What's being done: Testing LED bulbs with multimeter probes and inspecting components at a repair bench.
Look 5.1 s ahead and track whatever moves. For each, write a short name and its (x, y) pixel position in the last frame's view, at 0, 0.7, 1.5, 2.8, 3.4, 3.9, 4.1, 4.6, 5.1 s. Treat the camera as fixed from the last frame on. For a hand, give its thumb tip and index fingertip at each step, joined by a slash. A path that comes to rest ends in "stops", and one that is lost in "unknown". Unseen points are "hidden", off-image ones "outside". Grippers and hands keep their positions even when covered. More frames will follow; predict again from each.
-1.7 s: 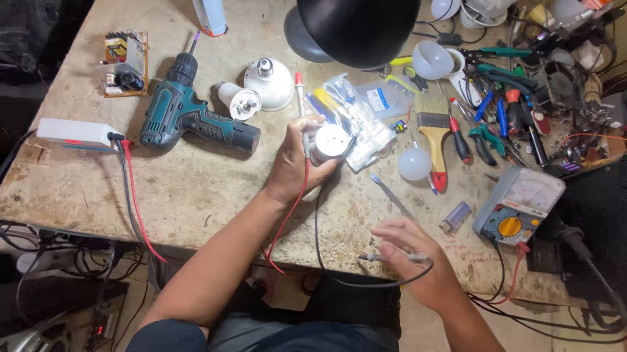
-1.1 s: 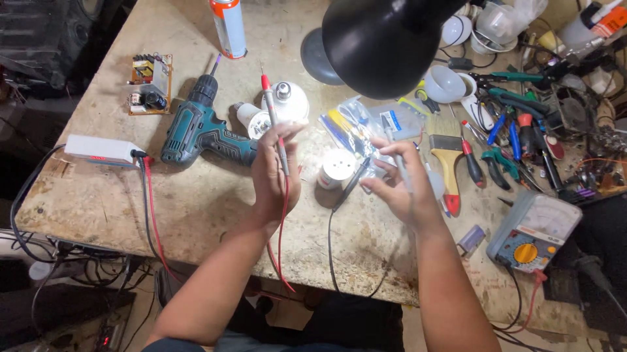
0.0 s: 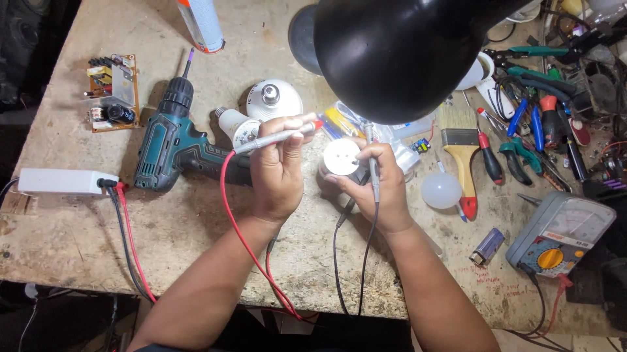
gray test probe with red tip and red lead: (277, 137) (283, 145) (280, 141) (283, 144) (291, 149) (291, 149) (294, 150) (297, 152) (299, 152)
gray test probe with black tip and black lead: (373, 166) (373, 168) (375, 172) (378, 168) (400, 163) (401, 174) (401, 182) stops
left hand: (297, 131)/(300, 126) (315, 140)/(315, 136) (303, 135)/(306, 131) (310, 136)/(312, 133) (320, 142)/(321, 139) (316, 142)/(318, 141) (317, 144)/(318, 143) (322, 148)/(321, 145) (325, 147)/(323, 145)
right hand: (333, 177)/(363, 160) (329, 177)/(358, 159) (328, 181)/(359, 160) (340, 174)/(362, 152) (386, 152)/(393, 124) (383, 157)/(383, 146) (377, 164)/(378, 158) (375, 162)/(374, 161) (374, 162)/(373, 160)

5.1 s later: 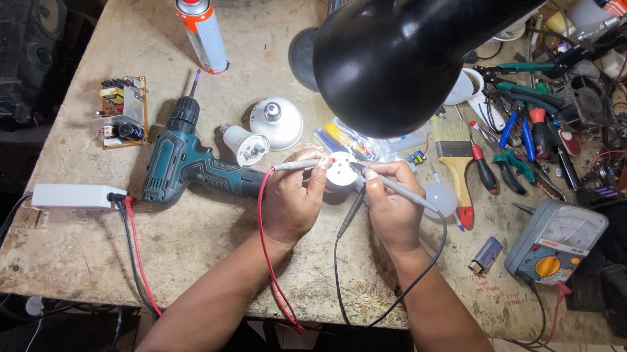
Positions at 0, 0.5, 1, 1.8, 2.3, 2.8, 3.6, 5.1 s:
gray test probe with red tip and red lead: (301, 164) (301, 165) (312, 159) (301, 164) (300, 163) (301, 163) (298, 160) (314, 147)
gray test probe with black tip and black lead: (400, 189) (397, 188) (410, 181) (401, 188) (402, 187) (401, 186) (400, 184) (412, 181)
right hand: (372, 173)/(372, 172) (373, 171)/(370, 170) (382, 167)/(385, 166) (375, 174)/(373, 172) (374, 175)/(373, 171) (376, 175)/(373, 171) (373, 169)/(372, 168) (381, 168)/(381, 166)

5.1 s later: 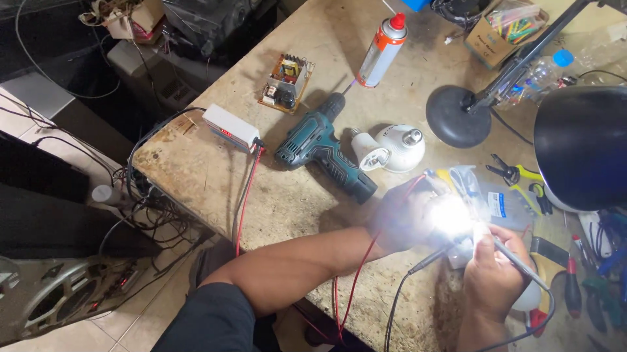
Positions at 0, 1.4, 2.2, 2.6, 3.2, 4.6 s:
gray test probe with red tip and red lead: (434, 183) (422, 184) stops
gray test probe with black tip and black lead: (512, 257) (512, 251) (506, 258) (507, 259) (507, 260) (499, 258)
left hand: (440, 207)/(448, 198) (440, 194)/(437, 189) (444, 191)/(443, 192) (445, 190)/(443, 191) (446, 190)/(444, 193) (441, 193)/(438, 192)
right hand: (484, 231)/(483, 229) (502, 224)/(499, 222) (502, 230)/(489, 218) (502, 230)/(489, 218) (506, 233)/(488, 216) (478, 230)/(479, 229)

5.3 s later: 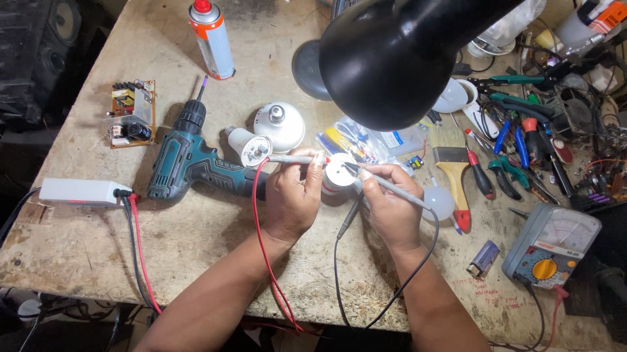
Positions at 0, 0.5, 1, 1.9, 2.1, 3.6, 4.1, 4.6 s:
gray test probe with black tip and black lead: (392, 188) (391, 186) (406, 191) (392, 187) stops
left hand: (316, 156)/(315, 155) (317, 157)/(315, 154) (309, 170)/(312, 168) (321, 157)/(319, 155) (322, 156)/(319, 153) (313, 154)/(314, 155) stops
right hand: (365, 174)/(366, 170) (366, 174)/(365, 170) (395, 190)/(393, 189) (364, 170)/(364, 168) (366, 170)/(365, 167) (368, 169)/(368, 168) stops

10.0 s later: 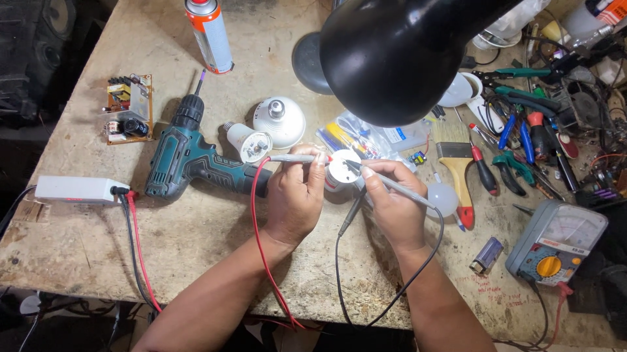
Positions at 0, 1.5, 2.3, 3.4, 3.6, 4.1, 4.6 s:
gray test probe with red tip and red lead: (298, 158) (313, 149) (294, 159) stops
gray test probe with black tip and black lead: (395, 185) (411, 184) (395, 187) stops
left hand: (320, 155)/(319, 152) (320, 165)/(328, 154) (316, 157)/(316, 155) (316, 157)/(316, 155) (312, 160)/(313, 163) (318, 154)/(319, 152) (314, 154)/(318, 158)
right hand: (366, 169)/(366, 167) (382, 175)/(380, 167) (365, 169)/(365, 167) (370, 174)/(368, 168) (371, 175)/(369, 172) (370, 167)/(370, 165) (369, 166)/(368, 165)

